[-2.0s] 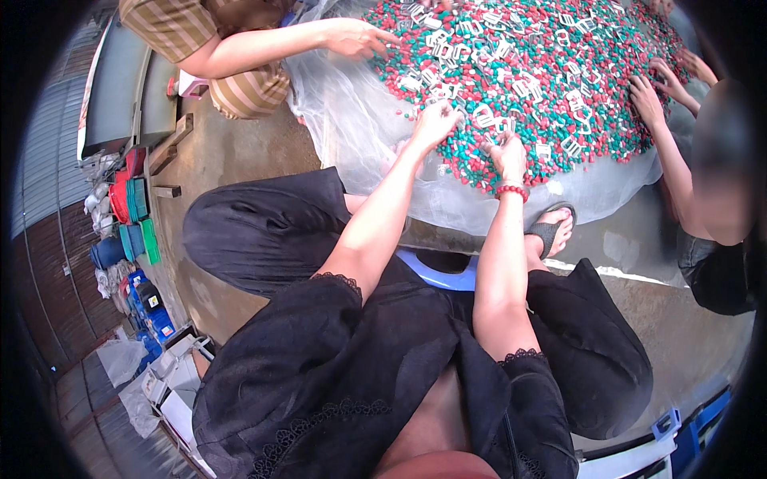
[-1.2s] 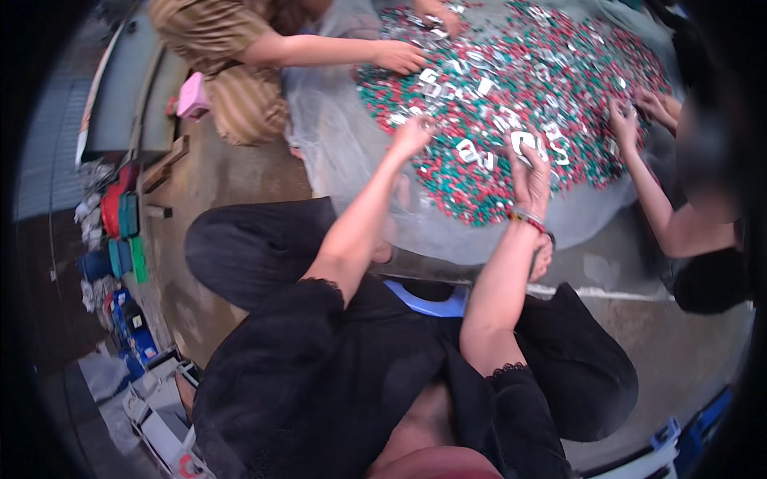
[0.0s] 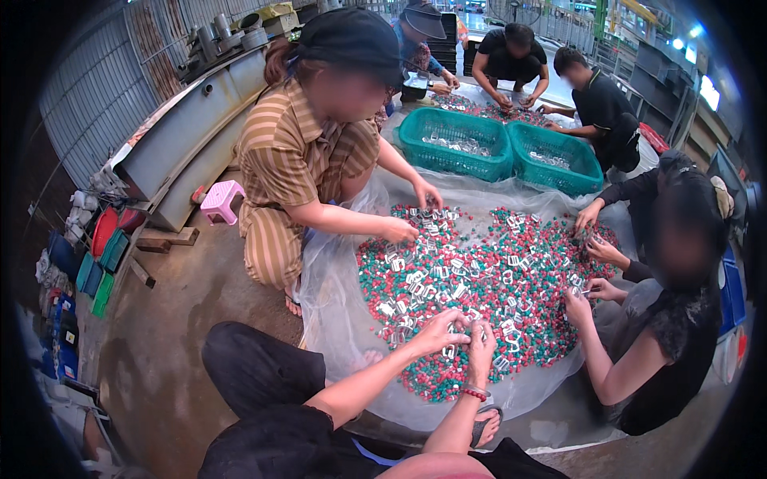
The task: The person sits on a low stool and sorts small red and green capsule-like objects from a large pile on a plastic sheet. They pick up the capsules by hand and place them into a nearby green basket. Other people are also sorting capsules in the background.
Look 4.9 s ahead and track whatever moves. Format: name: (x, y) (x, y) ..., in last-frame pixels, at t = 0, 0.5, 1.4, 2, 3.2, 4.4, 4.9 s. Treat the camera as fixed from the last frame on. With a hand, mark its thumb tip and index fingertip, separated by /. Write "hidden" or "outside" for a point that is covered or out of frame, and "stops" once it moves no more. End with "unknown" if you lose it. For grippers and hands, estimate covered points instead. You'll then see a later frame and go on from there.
bunch of silver metal buckles: (469, 326) (464, 334) (479, 336) (472, 339) (467, 336) (467, 338) (471, 348)
left hand: (467, 338)/(465, 325) (456, 334)/(452, 330) (468, 337)/(469, 328) (457, 334)/(454, 331) (454, 322)/(462, 313) (463, 320)/(466, 322) (472, 326)/(477, 328)
right hand: (476, 322)/(469, 327) (465, 329)/(465, 332) (480, 329)/(481, 330) (470, 331)/(474, 332) (475, 328)/(470, 319) (473, 332)/(477, 324) (481, 350)/(486, 332)

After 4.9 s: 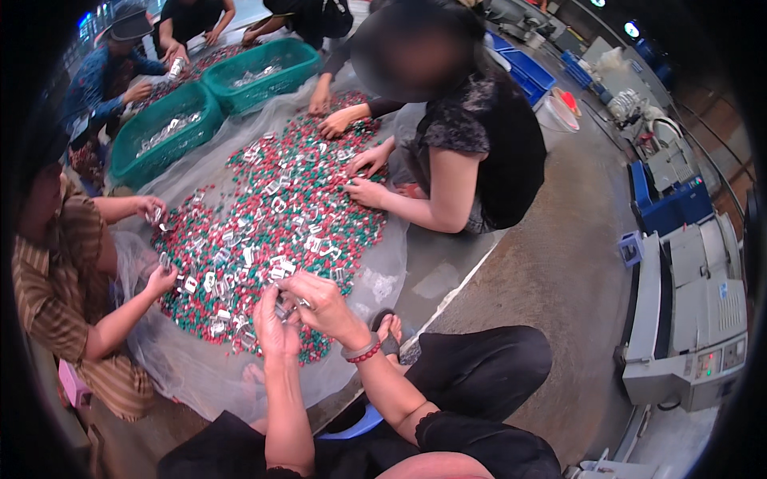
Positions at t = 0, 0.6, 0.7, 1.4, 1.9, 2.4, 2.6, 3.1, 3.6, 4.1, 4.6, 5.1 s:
bunch of silver metal buckles: (285, 305) (342, 269) (330, 272) (264, 318) (254, 312) (273, 313) (274, 318) (278, 318) (340, 277) (310, 304) (299, 302) (303, 281)
left hand: (269, 287)/(275, 284) (218, 319)/(214, 318) (232, 334)/(225, 338) (256, 322)/(249, 307) (244, 303)/(236, 296) (254, 310)/(261, 310) (249, 306)/(253, 310) (248, 312)/(254, 311) (235, 309)/(245, 312) (267, 312)/(259, 313) (231, 300)/(237, 302) (234, 304)/(250, 288)
right hand: (294, 300)/(279, 284) (345, 255)/(334, 252) (337, 252)/(325, 257) (266, 314)/(261, 311) (259, 322)/(248, 301) (269, 301)/(264, 302) (269, 308)/(266, 309) (274, 306)/(271, 307) (343, 269)/(338, 255) (303, 309)/(304, 298) (296, 307)/(303, 305) (304, 278)/(302, 267)

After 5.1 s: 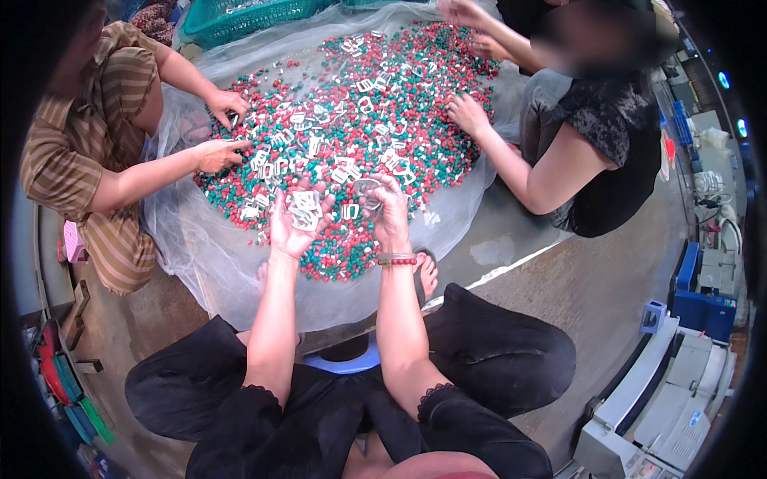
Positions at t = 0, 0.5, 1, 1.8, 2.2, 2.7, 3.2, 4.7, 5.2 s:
bunch of silver metal buckles: (370, 194) (337, 228) (336, 187) hidden hidden hidden hidden hidden hidden
bunch of silver metal buckles: hidden hidden hidden hidden (355, 216) (367, 195) (340, 205) (378, 195) (408, 224)
left hand: (281, 191)/(307, 180) (328, 202)/(347, 195) (311, 163)/(329, 157) (354, 192)/(362, 166) (338, 229)/(348, 215) (326, 221)/(309, 188) (327, 208)/(334, 184) (330, 196)/(330, 203) (347, 223)/(342, 220)
right hand: (372, 190)/(374, 178) (336, 228)/(328, 199) (397, 202)/(398, 182) (400, 217)/(415, 202) (349, 227)/(360, 207) (361, 194)/(382, 173) (352, 194)/(337, 198) (386, 198)/(383, 188) (406, 208)/(403, 211)

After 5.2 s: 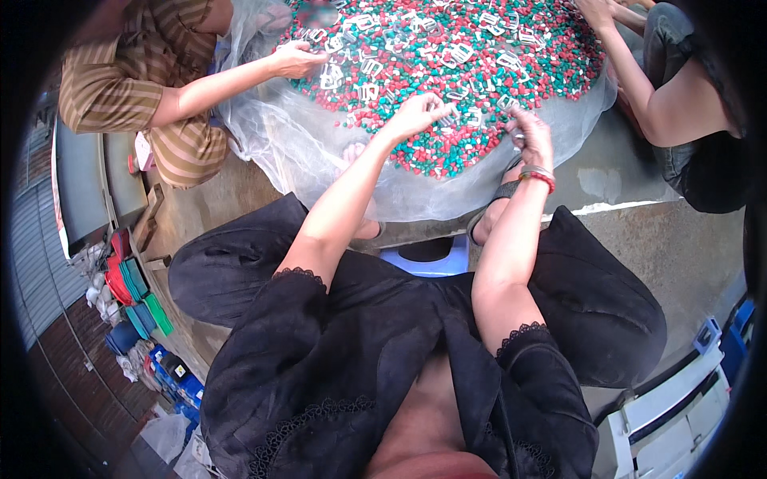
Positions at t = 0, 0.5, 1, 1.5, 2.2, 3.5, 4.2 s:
bunch of silver metal buckles: (515, 126) (477, 110) (493, 123) (474, 129) (492, 81) hidden hidden
small handful of silver metal buckles: (446, 115) (450, 76) (442, 71) (426, 74) (425, 110) hidden hidden
left hand: (447, 112)/(442, 109) (460, 92)/(460, 78) (453, 81)/(451, 72) (433, 74)/(438, 77) (430, 73)/(451, 84) (457, 61)/(467, 26) (423, 78)/(428, 58)
right hand: (515, 107)/(511, 111) (470, 104)/(471, 105) (473, 127)/(481, 118) (458, 135)/(469, 132) (499, 83)/(501, 79) (492, 118)/(518, 98) (475, 88)/(471, 81)

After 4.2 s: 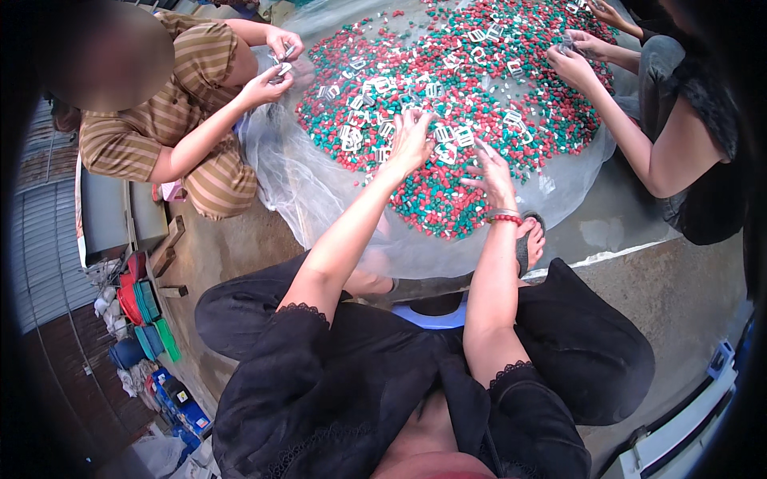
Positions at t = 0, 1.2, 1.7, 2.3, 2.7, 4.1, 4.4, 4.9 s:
bunch of silver metal buckles: hidden (467, 147) (484, 164) (452, 161) (471, 169) (499, 163) (493, 162) (490, 164)
small handful of silver metal buckles: hidden hidden hidden hidden hidden (435, 148) (395, 118) (416, 103)
left hand: (434, 141)/(438, 121) (398, 121)/(408, 124) (430, 165)/(425, 141) (409, 121)/(406, 117) (416, 126)/(402, 116) (441, 155)/(439, 143) (399, 113)/(401, 103) (426, 106)/(419, 109)
right hand: (481, 149)/(478, 142) (468, 149)/(473, 145) (479, 151)/(478, 140) (451, 167)/(456, 148) (476, 156)/(475, 153) (516, 152)/(510, 136) (507, 154)/(500, 127) (505, 146)/(497, 132)

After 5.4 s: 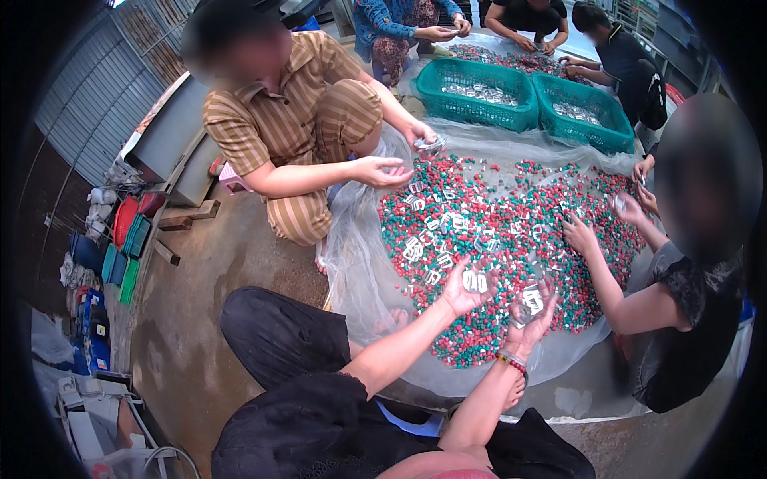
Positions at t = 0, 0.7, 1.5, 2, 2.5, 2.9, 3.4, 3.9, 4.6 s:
bunch of silver metal buckles: (530, 302) (491, 212) hidden hidden hidden hidden hidden hidden hidden
few silver metal buckles: hidden hidden hidden (466, 285) (460, 267) (474, 292) (426, 263) (446, 274) (430, 289)
few silver metal buckles: hidden hidden hidden (512, 316) (552, 304) (500, 305) (497, 298) (478, 301) (504, 305)
left hand: (467, 258)/(487, 260) (470, 190)/(496, 187) (478, 299)/(487, 286) (475, 289)/(469, 292) (465, 274)/(469, 267) (472, 301)/(476, 293) (431, 256)/(434, 259) (452, 280)/(450, 274) (434, 293)/(430, 285)
right hand: (551, 294)/(543, 280) (542, 288)/(542, 278) (527, 314)/(535, 303) (506, 314)/(512, 307) (542, 304)/(555, 297) (493, 309)/(497, 297) (498, 299)/(505, 278) (471, 305)/(480, 293) (505, 300)/(505, 297)

